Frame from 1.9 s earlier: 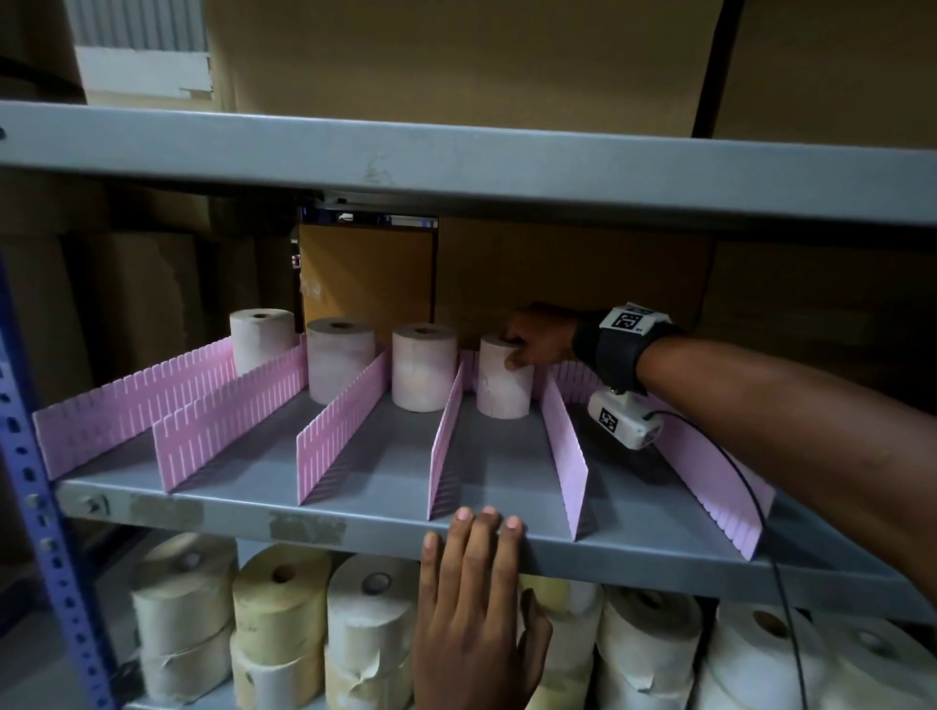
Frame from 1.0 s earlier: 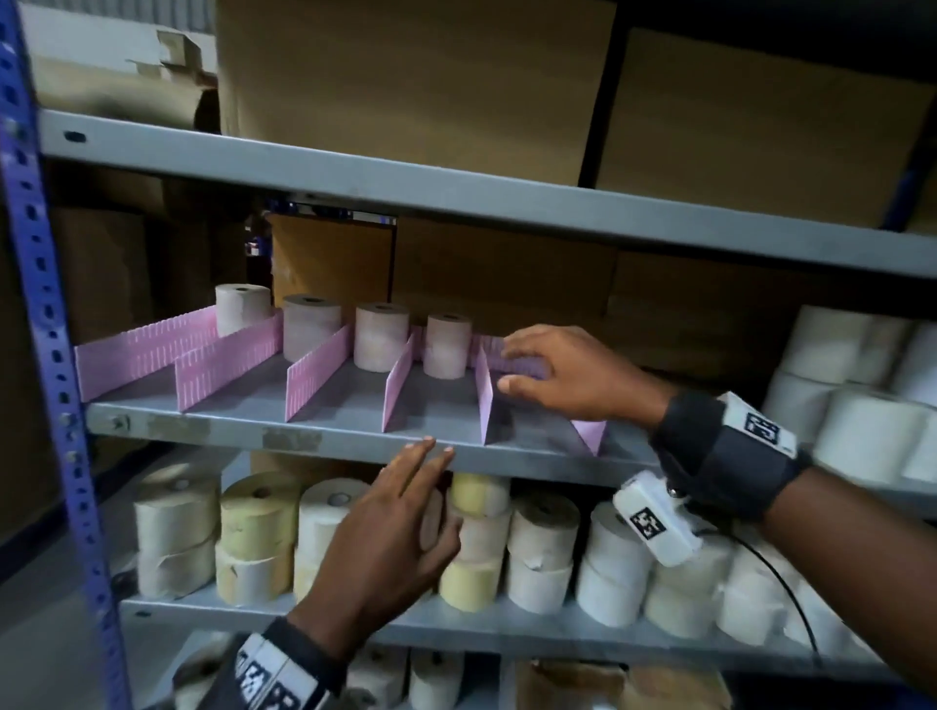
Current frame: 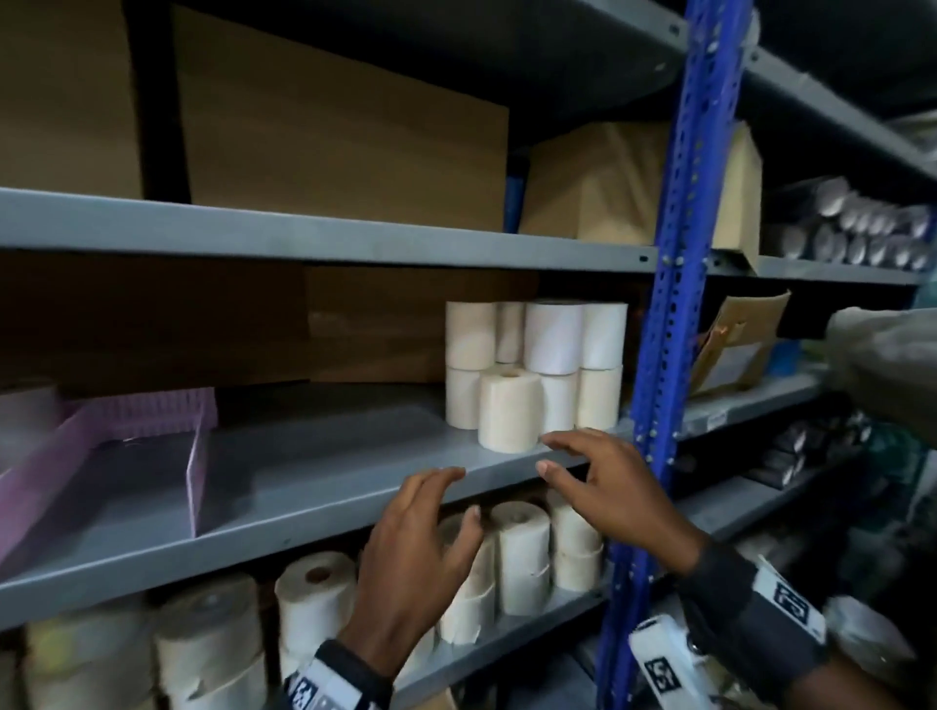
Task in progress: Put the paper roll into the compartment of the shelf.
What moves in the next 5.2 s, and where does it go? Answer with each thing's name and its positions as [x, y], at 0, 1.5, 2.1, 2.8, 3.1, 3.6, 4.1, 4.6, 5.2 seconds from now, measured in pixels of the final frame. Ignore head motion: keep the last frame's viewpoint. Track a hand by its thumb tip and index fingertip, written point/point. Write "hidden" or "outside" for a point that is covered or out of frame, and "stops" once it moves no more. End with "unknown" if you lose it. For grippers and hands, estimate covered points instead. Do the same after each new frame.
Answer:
cream paper roll: [509, 410] [499, 406] [360, 670] outside [6, 575] [93, 505] [135, 440] [142, 419] [147, 416]
left hand: [479, 508]/[467, 467] [528, 440]/[477, 390] outside/[322, 637] outside outside [133, 660]/[94, 565] [157, 630]/[124, 554] stops
right hand: [539, 467]/[539, 441] [499, 397]/[491, 379] outside/[340, 631] outside outside [57, 489]/[73, 463] [126, 429]/[143, 416] [134, 408]/[148, 389] [144, 404]/[153, 390]

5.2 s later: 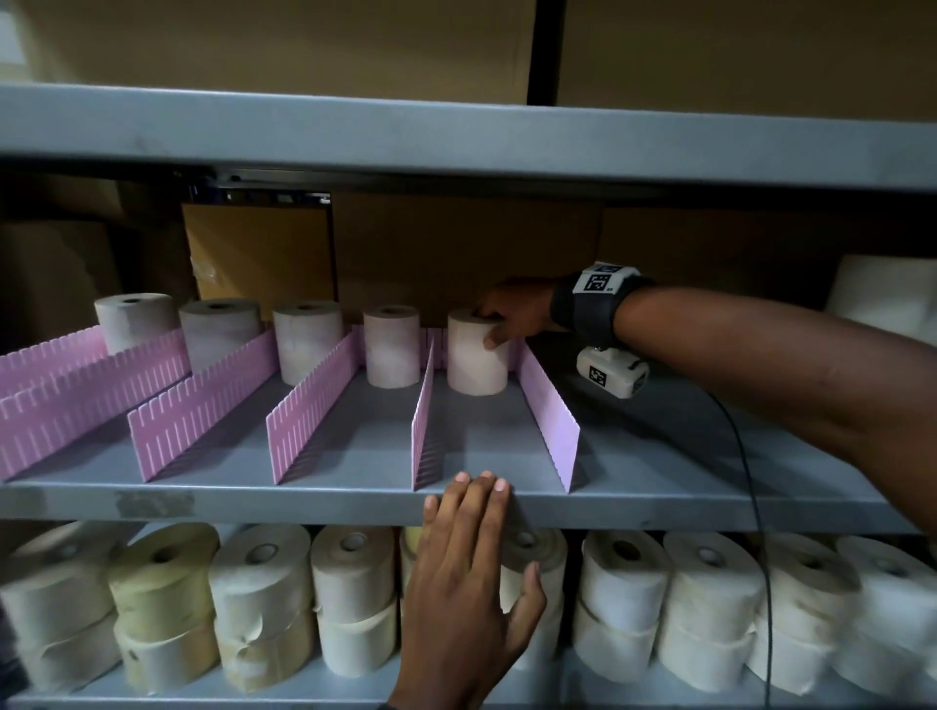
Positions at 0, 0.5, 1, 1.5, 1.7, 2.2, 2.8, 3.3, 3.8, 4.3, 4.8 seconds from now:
cream paper roll: [878, 296] [878, 296] [878, 296] [878, 296] [878, 296] [880, 306] outside outside outside hidden outside
left hand: [530, 572]/[502, 490] [532, 594]/[506, 495] outside/[854, 600] outside/[886, 352] outside/[890, 341] [925, 334]/[856, 302] outside outside outside unknown
right hand: [488, 343]/[488, 330] [592, 429]/[577, 371] outside/[916, 537] outside outside [905, 274]/[880, 248] outside outside unknown

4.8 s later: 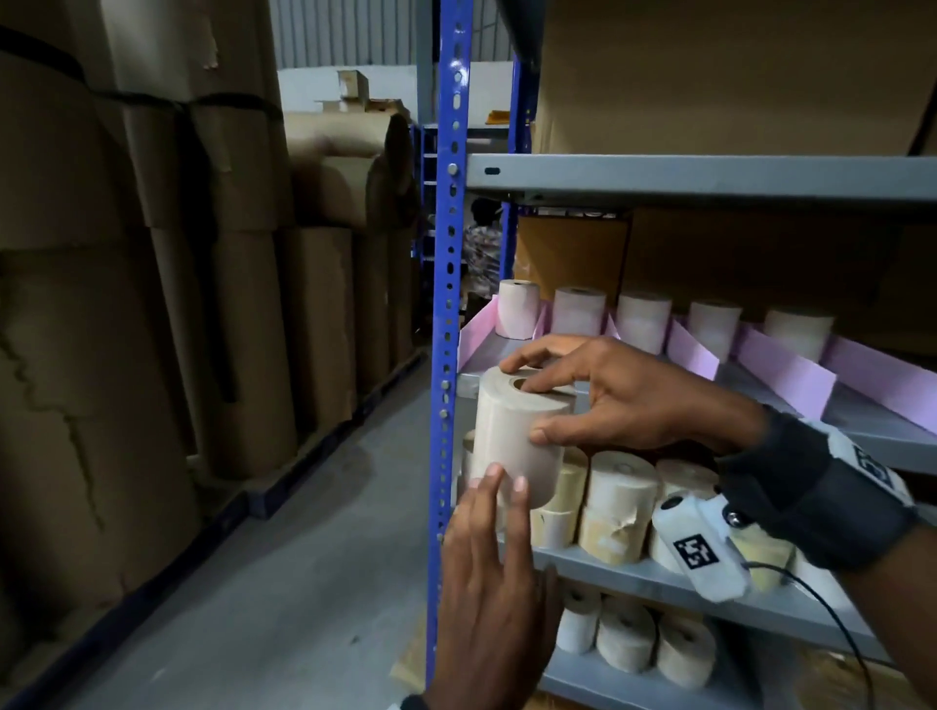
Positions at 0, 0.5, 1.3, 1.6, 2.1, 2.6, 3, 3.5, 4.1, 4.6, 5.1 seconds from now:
cream paper roll: [518, 436] [487, 363] [501, 346] [502, 336] [508, 324] [512, 322] stops
left hand: [546, 587]/[524, 487] [505, 487]/[486, 409] [511, 453]/[494, 383] [511, 453]/[495, 391] [496, 449]/[491, 393] [498, 453]/[492, 397] [504, 439]/[494, 386] [547, 479]/[543, 429] outside outside outside
right hand: [529, 430]/[512, 397] [486, 347]/[479, 331] [497, 323]/[490, 314] [499, 315]/[498, 307] [508, 308]/[511, 298] [515, 307]/[525, 300] [510, 296]/[513, 282] [603, 452]/[609, 414] outside outside outside

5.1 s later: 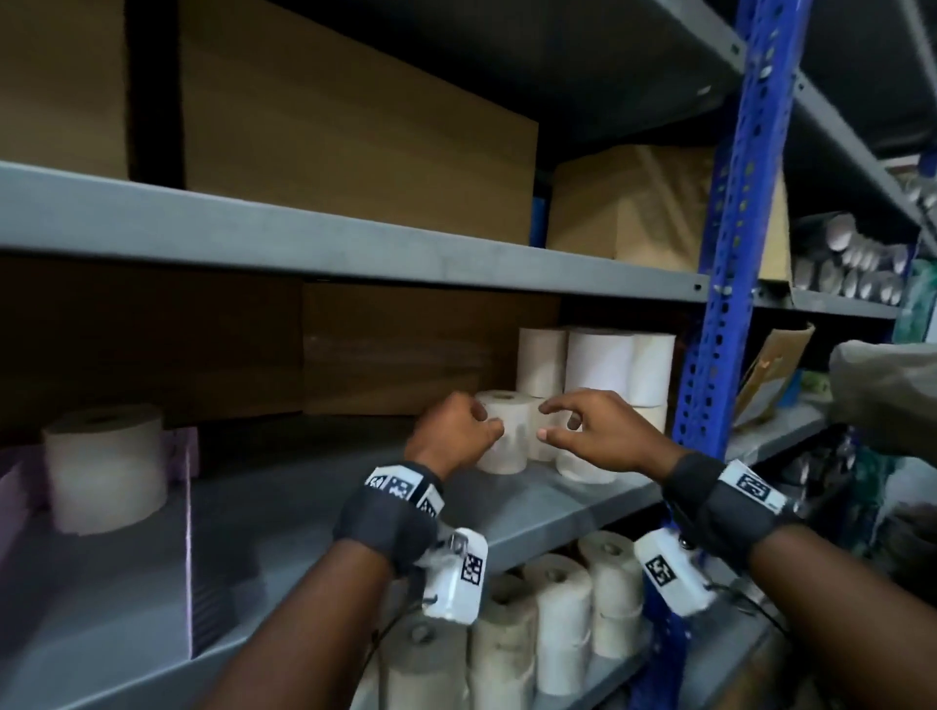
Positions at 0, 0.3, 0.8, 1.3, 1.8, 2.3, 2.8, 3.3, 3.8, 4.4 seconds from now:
white paper roll: [505, 432] [502, 432] [506, 435] [537, 473] outside hidden hidden hidden hidden outside
left hand: [501, 425]/[488, 432] [495, 446]/[484, 438] [509, 454]/[499, 442] [567, 520]/[554, 459] outside unknown
right hand: [537, 432]/[538, 410] [512, 414]/[511, 396] [509, 420]/[507, 402] [558, 461]/[534, 430] unknown

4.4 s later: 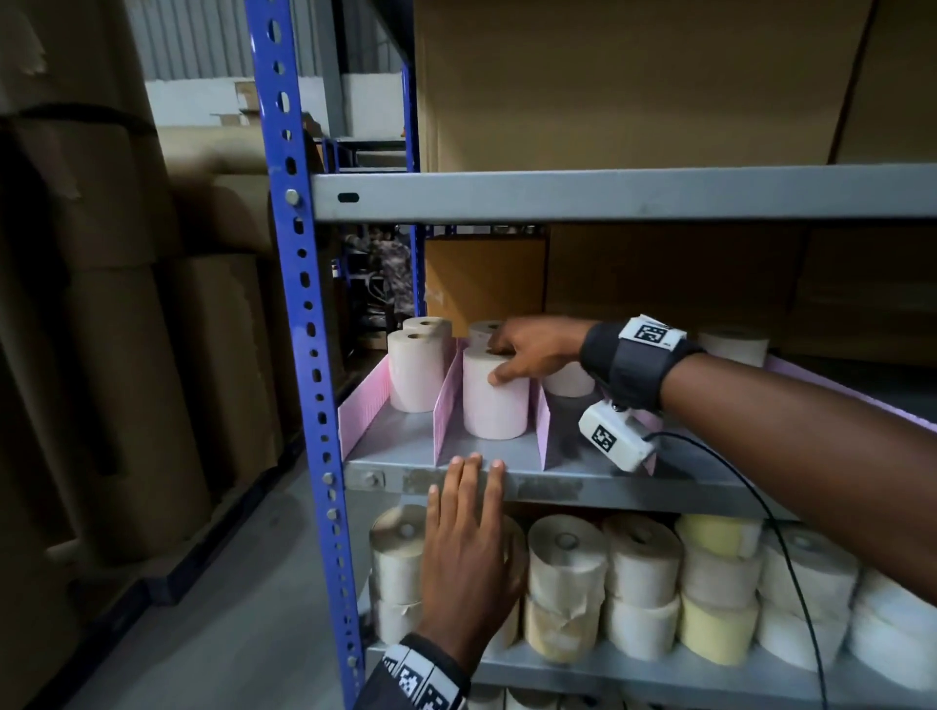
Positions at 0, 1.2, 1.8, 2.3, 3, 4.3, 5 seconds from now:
left hand: [518, 555]/[498, 478] [513, 549]/[493, 459] outside outside outside outside outside
right hand: [489, 377]/[502, 371] [525, 353]/[518, 324] outside outside outside outside outside

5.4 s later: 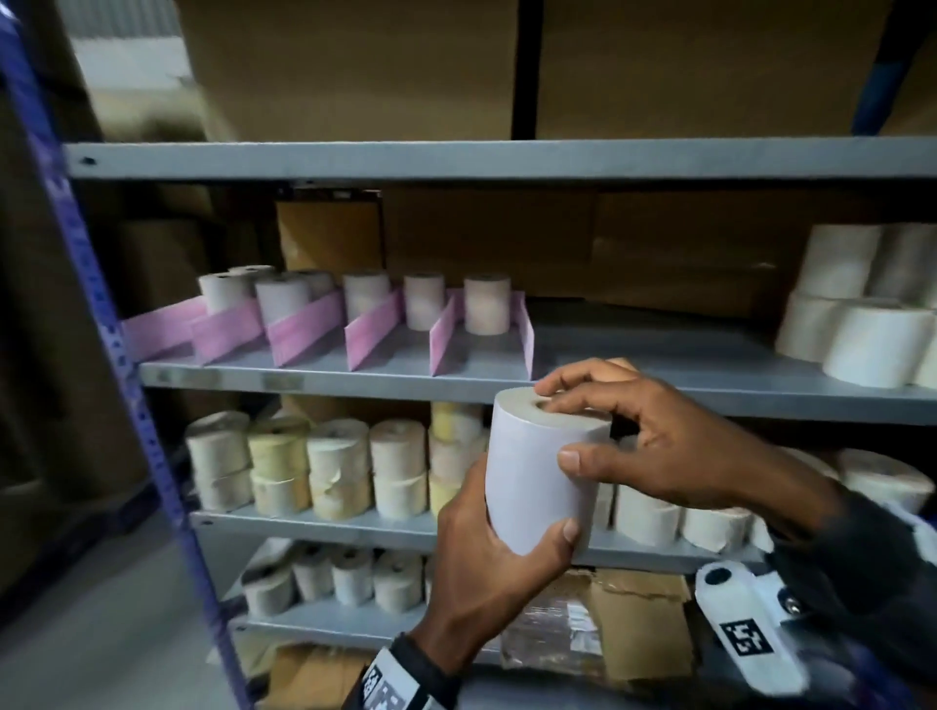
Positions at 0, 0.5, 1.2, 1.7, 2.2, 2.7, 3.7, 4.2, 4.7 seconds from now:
bluish-white paper roll: [542, 471] [264, 478] [226, 372] [286, 334] [315, 321] [330, 310] [343, 310] stops
left hand: [571, 517]/[527, 447] [272, 521]/[267, 452] [280, 514]/[262, 440] [322, 448]/[303, 388] [335, 416]/[323, 376] [324, 417]/[321, 376] [322, 424]/[313, 364] [327, 482]/[332, 426] [599, 463]/[598, 404]
right hand: [562, 458]/[532, 416] [258, 461]/[259, 415] [218, 363]/[231, 341] [277, 320]/[286, 313] [306, 311]/[325, 310] [338, 302]/[341, 286] [315, 311]/[326, 287] [377, 459]/[396, 419] [681, 484]/[686, 454]

